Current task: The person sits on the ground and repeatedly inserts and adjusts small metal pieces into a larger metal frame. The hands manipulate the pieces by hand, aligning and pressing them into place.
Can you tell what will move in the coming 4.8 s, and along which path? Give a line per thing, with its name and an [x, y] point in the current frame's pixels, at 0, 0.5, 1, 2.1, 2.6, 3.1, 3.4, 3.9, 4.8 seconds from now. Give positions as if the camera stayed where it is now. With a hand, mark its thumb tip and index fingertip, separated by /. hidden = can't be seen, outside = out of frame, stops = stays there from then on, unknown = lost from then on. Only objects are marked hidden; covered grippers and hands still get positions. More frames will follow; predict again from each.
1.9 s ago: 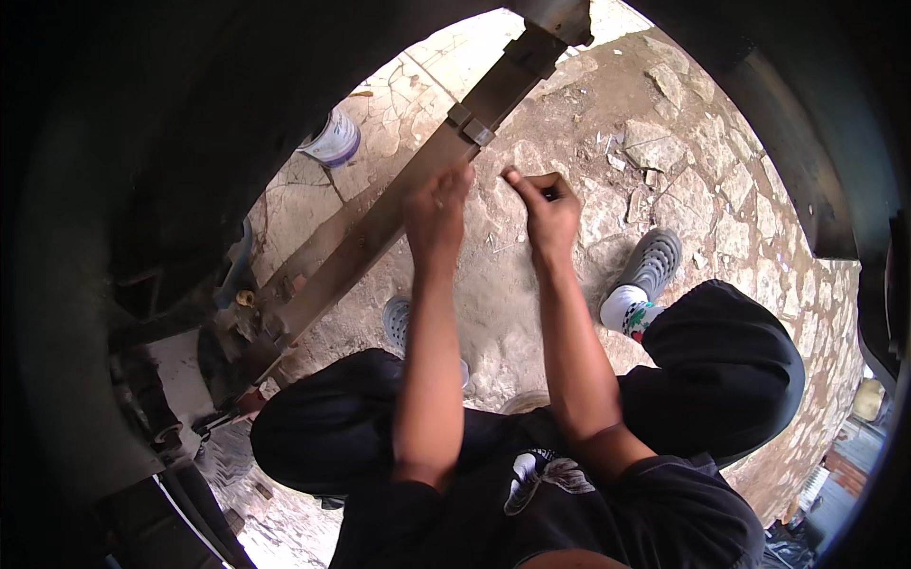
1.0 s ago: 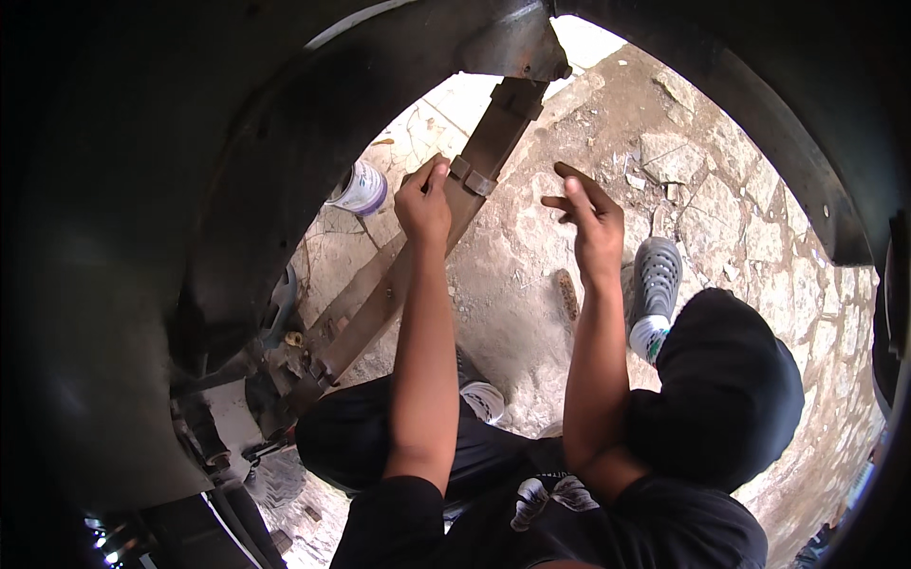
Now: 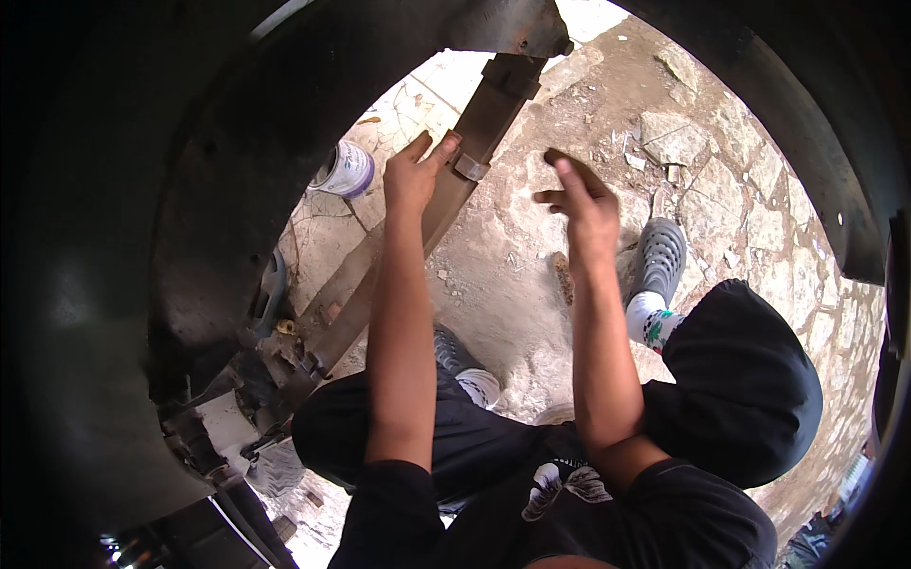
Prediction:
small folded brown sandpaper piece: hidden hidden [456, 145] [465, 147] [479, 141] [474, 143] [469, 141] [468, 150] [475, 139]
left hand: [454, 140]/[437, 137] [454, 145]/[431, 134] [462, 150]/[450, 152] [459, 156]/[459, 150] [471, 148]/[469, 140] [464, 152]/[464, 143] [460, 148]/[463, 140] [463, 157]/[461, 148] [466, 147]/[465, 141]
right hand: [562, 159]/[552, 156] [576, 159]/[557, 154] [535, 172]/[516, 176] [592, 157]/[573, 158] [566, 165]/[550, 169] [571, 165]/[553, 169] [594, 162]/[575, 163] [598, 160]/[580, 159] [667, 165]/[646, 160]

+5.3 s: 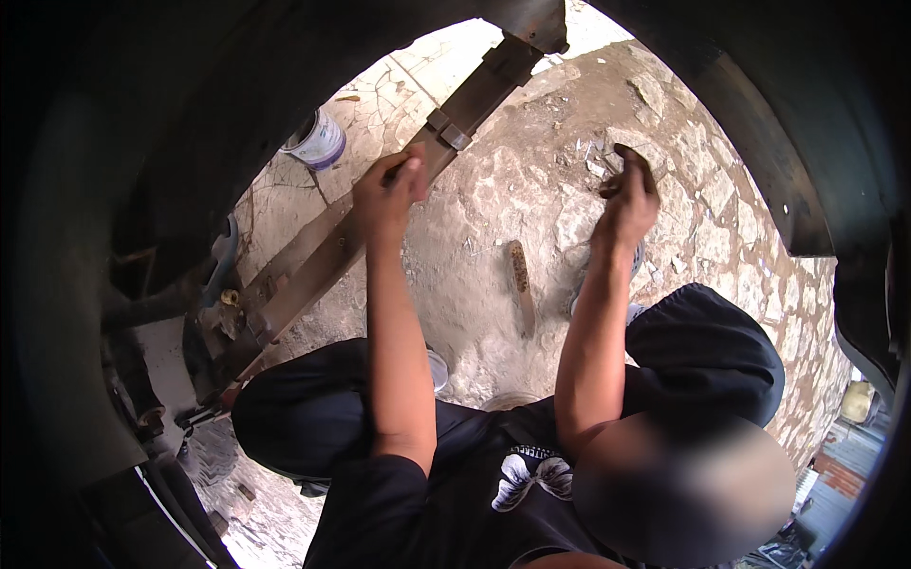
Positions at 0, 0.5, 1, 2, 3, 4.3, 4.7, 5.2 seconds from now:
small folded brown sandpaper piece: [417, 171] [477, 189] [513, 152] [477, 86] [496, 117] [479, 111] hidden hidden
left hand: [411, 162]/[409, 157] [471, 170]/[474, 160] [495, 139]/[497, 118] [425, 179]/[415, 152] [443, 146]/[441, 143] [421, 175]/[415, 170] [432, 166]/[428, 157] [435, 157]/[444, 132]
right hand: [629, 152]/[615, 145] [481, 168]/[479, 153] [522, 158]/[516, 107] [469, 85]/[481, 72] [501, 117]/[495, 111] [474, 104]/[478, 94] [458, 92]/[471, 85] [463, 96]/[468, 91]

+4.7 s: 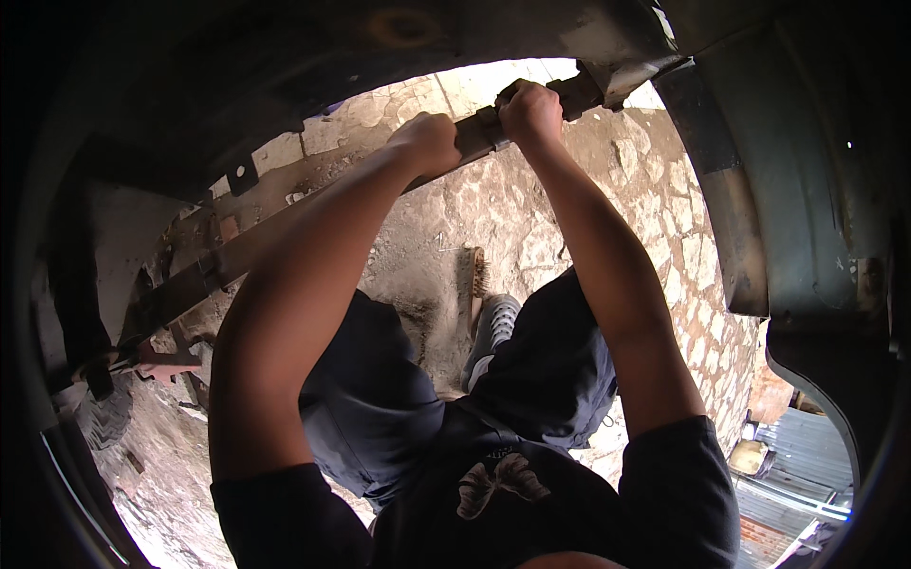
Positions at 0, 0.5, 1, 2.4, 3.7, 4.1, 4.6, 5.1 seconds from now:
small folded brown sandpaper piece: hidden hidden hidden hidden [574, 152] [510, 150] [494, 163] [506, 117]
left hand: [454, 154]/[449, 145] [462, 148]/[472, 128] [457, 138]/[472, 127] [475, 139]/[479, 123] [477, 140]/[485, 122] [504, 163]/[497, 155] [495, 169]/[494, 165] [502, 126]/[509, 118]
right hand: [500, 99]/[512, 98] [505, 105]/[509, 102] [507, 110]/[512, 106] [502, 106]/[504, 104] [575, 150]/[581, 146] [516, 157]/[514, 155] [549, 182]/[560, 155] [575, 229]/[573, 201]

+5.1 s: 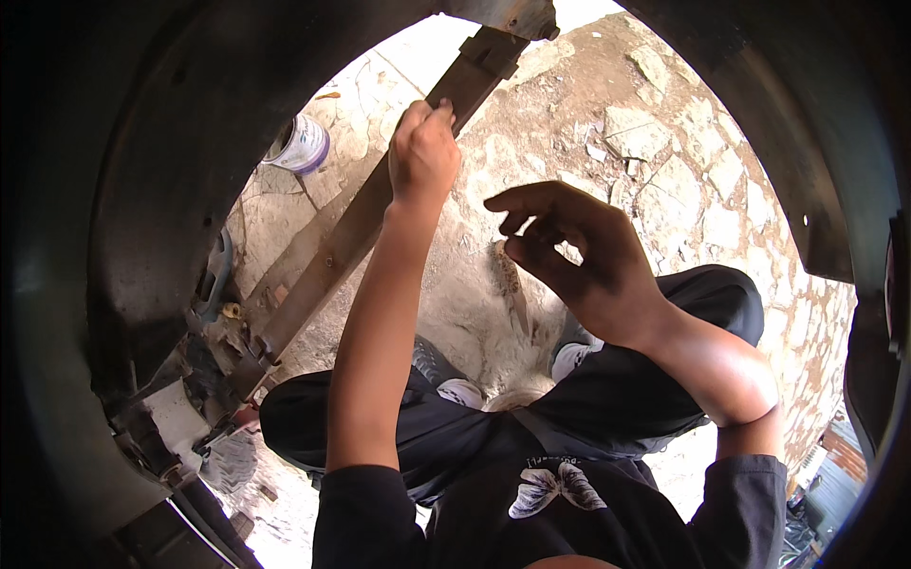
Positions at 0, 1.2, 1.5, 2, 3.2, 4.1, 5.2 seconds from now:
small folded brown sandpaper piece: [446, 107] [467, 121] [465, 107] [462, 97] hidden [477, 95] [519, 200]
left hand: [446, 118]/[450, 106] [464, 120]/[466, 114] [460, 115]/[467, 107] [462, 97]/[464, 95] [451, 67]/[450, 63] [479, 105]/[482, 101] [518, 205]/[520, 196]
right hand: [516, 249]/[499, 213] [604, 199]/[584, 174] [602, 201]/[584, 170] [651, 194]/[629, 169] [670, 168]/[643, 152] [606, 238]/[583, 232] [573, 193]/[568, 163]

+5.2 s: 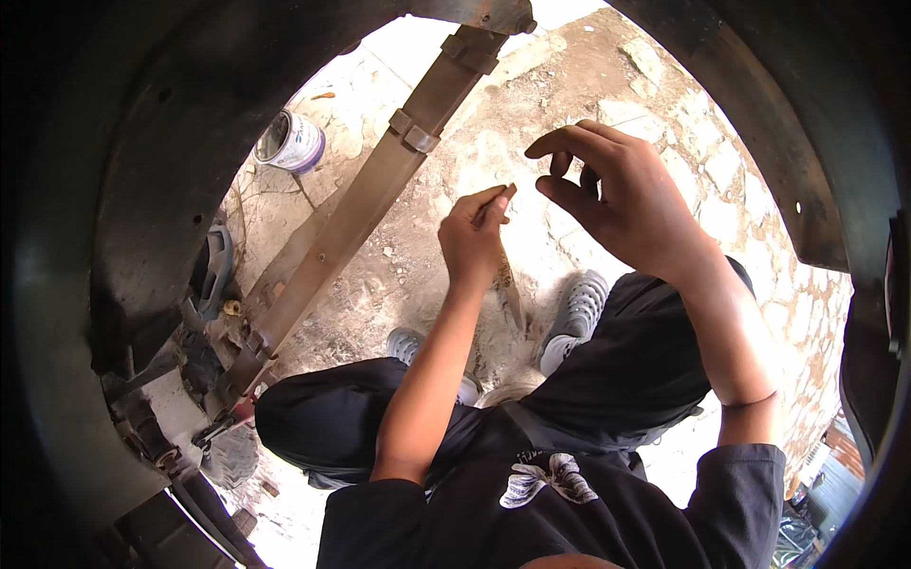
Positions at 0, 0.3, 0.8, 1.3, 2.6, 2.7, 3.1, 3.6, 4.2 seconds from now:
small folded brown sandpaper piece: [505, 193] [472, 206] [467, 162] [426, 98] [529, 113] [530, 89] [497, 51] hidden hidden
left hand: [504, 199]/[506, 189] [462, 208]/[466, 192] [467, 238]/[473, 222] [468, 237]/[474, 225] [495, 219]/[504, 212] [498, 198]/[506, 193] [445, 73]/[445, 57] [450, 40]/[454, 31] [449, 49]/[457, 44]
right hand: [548, 183]/[544, 154] [498, 191]/[506, 177] [465, 168]/[469, 164] [431, 91]/[422, 90] [529, 111]/[539, 98] [526, 93]/[537, 82] [489, 52]/[507, 61] [479, 43]/[508, 44] [492, 56]/[507, 65]

